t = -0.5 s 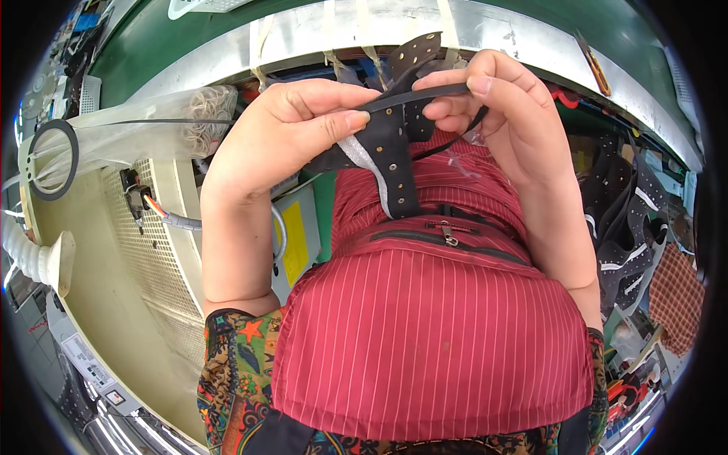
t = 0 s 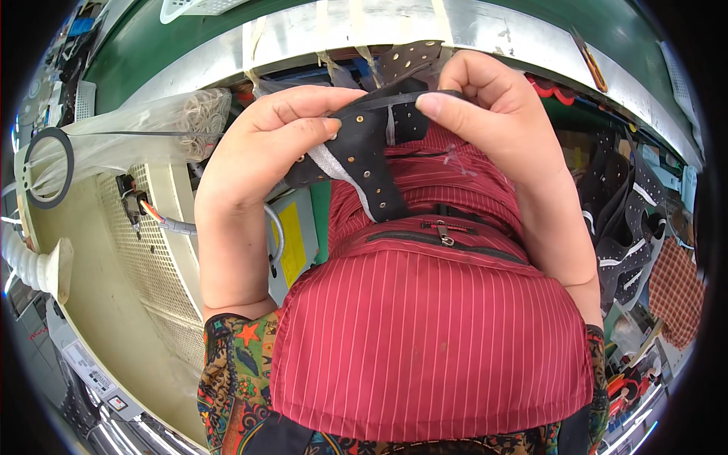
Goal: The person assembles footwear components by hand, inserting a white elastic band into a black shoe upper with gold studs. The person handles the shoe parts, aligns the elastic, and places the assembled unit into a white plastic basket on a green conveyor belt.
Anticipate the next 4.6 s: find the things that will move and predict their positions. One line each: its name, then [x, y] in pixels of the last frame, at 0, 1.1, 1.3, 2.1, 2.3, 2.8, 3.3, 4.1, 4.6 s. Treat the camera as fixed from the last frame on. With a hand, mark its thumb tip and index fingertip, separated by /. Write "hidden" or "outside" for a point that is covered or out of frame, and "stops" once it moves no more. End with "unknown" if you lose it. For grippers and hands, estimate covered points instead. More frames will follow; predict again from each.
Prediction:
black studded shoe upper: [362, 146] [363, 149] [362, 147] [369, 137] [402, 144] [395, 162] [395, 139] [399, 137] [412, 146]
thin black tape strip: [392, 100] [386, 101] [382, 102] [366, 93] [380, 102] [395, 115] [407, 85] [418, 61] hidden
left hand: [331, 128]/[361, 100] [333, 127]/[373, 103] [331, 129]/[370, 102] [298, 115]/[327, 87] [342, 118]/[361, 93] [381, 138]/[387, 124] [366, 100]/[382, 90] [373, 100]/[400, 66] [394, 90]/[396, 74]
right hand: [429, 100]/[440, 107] [421, 97]/[421, 99] [416, 96]/[418, 100] [413, 96]/[414, 95] [419, 105]/[421, 105] [420, 125]/[418, 119] [449, 101]/[452, 84] [444, 57]/[450, 51] [423, 69]/[426, 66]

